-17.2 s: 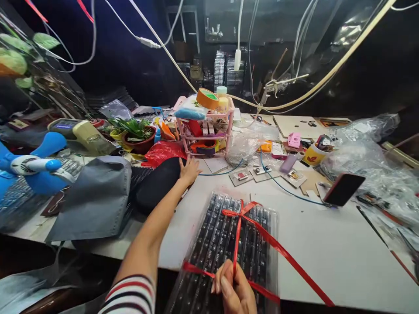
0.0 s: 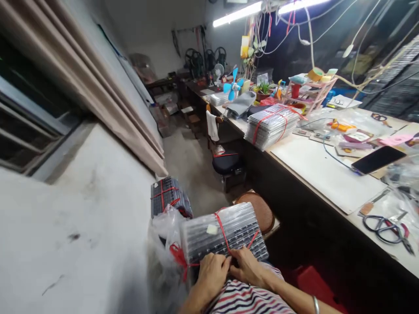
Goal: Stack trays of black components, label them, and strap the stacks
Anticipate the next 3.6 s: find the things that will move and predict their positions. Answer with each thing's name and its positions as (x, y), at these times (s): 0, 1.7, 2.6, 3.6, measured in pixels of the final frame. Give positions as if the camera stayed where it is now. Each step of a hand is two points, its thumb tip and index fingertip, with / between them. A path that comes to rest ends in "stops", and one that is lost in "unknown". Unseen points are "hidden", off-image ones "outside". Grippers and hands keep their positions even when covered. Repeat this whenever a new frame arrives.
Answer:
strapped tray stack with label: (224, 237) hidden (254, 186) (238, 156)
round black stool: (227, 162) (220, 153) (219, 144) (219, 144)
left hand: (227, 256)/(226, 269) (210, 148)/(210, 151) (215, 146)/(211, 148) (225, 158)/(226, 164)
right hand: (232, 267)/(231, 268) (237, 147)/(236, 153) (255, 198)/(259, 202) (236, 164)/(238, 165)

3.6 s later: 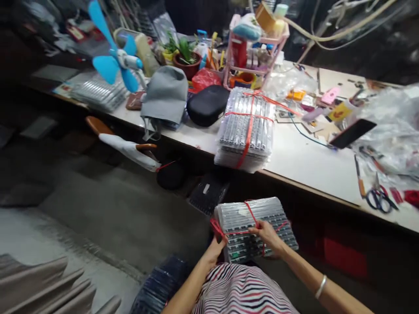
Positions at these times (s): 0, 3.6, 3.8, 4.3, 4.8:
stack of clear component trays: (246, 128) (246, 128) (243, 137) (236, 136) (238, 140)
strapped tray stack with label: (255, 229) (215, 181) stops
red plastic strap: (252, 116) (252, 116) (258, 105) (256, 99) (263, 104)
left hand: (229, 233)/(225, 225) (298, 151)/(289, 148) (264, 106)/(256, 108) (260, 101)/(249, 103) (264, 104)/(253, 106)
right hand: (250, 228)/(257, 232) (340, 209)/(327, 209) (299, 130)/(290, 129) (289, 105)/(284, 113) (316, 100)/(302, 108)

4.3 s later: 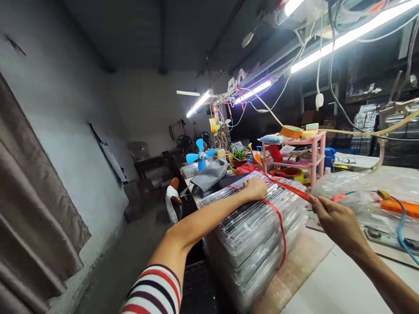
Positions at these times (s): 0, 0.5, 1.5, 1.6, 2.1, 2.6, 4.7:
stack of clear component trays: (252, 231) (254, 240) (245, 230) (245, 233) (246, 233) (247, 232) (242, 244)
red plastic strap: (275, 188) (280, 191) (284, 187) (286, 189) (290, 197) (296, 192) outside
left hand: (269, 187)/(262, 188) (275, 191)/(267, 192) (274, 185)/(270, 189) (275, 186)/(271, 188) (277, 187)/(271, 190) (275, 183)/(268, 183) (214, 202)/(218, 202)
right hand: (313, 199)/(316, 215) (322, 186)/(315, 199) (320, 195)/(321, 184) (322, 192)/(323, 177) (320, 215)/(326, 208) outside outside

